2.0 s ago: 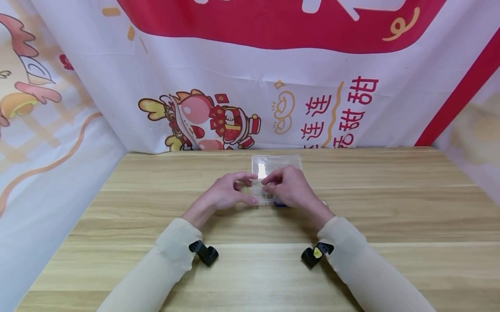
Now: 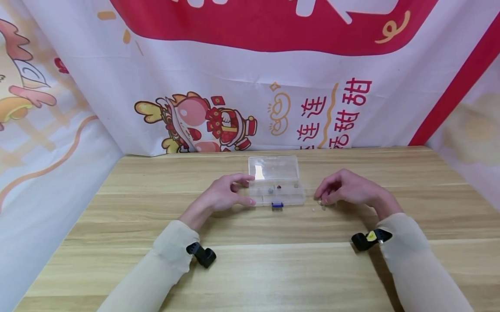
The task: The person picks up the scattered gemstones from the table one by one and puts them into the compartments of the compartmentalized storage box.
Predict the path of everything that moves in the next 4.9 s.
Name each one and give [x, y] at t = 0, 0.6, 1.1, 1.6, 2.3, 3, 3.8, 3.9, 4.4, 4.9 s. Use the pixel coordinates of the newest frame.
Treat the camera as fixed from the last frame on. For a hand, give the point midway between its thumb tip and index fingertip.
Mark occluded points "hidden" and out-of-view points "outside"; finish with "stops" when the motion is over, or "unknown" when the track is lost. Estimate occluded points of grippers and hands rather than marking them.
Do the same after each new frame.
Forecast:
small pale gemstone: [320, 202] [321, 202] [317, 198] [309, 191] [303, 192] [300, 193] stops
right hand: [315, 199] [316, 202] [313, 196] [307, 191] [299, 192] stops

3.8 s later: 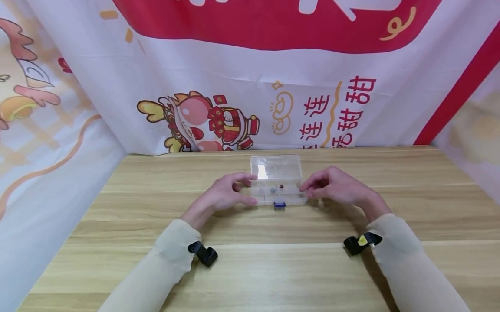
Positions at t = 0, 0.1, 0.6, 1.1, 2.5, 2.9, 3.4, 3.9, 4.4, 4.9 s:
small amber gemstone: [326, 209] [326, 209] [326, 209] [326, 209] [326, 209] [325, 208] [321, 193] [313, 186] [303, 185] [294, 186]
right hand: [300, 193] [300, 193] [300, 193] [303, 191] [321, 208] [320, 207] [316, 192] [310, 187] [300, 186] [292, 187]

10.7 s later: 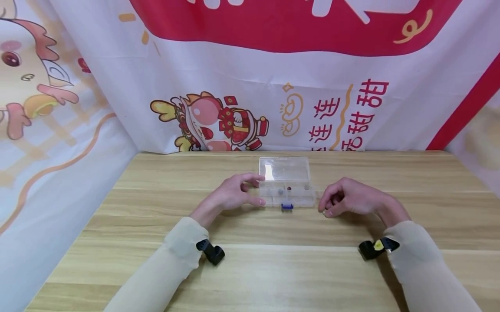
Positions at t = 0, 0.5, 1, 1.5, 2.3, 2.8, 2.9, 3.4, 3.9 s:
small clear gemstone: [323, 211] [322, 210] [322, 207] [318, 194] [305, 190] [290, 191] [289, 191] [283, 193] [283, 194]
right hand: [318, 212] [318, 210] [319, 206] [315, 194] [302, 190] [287, 192] [286, 192] [281, 193] [282, 194]

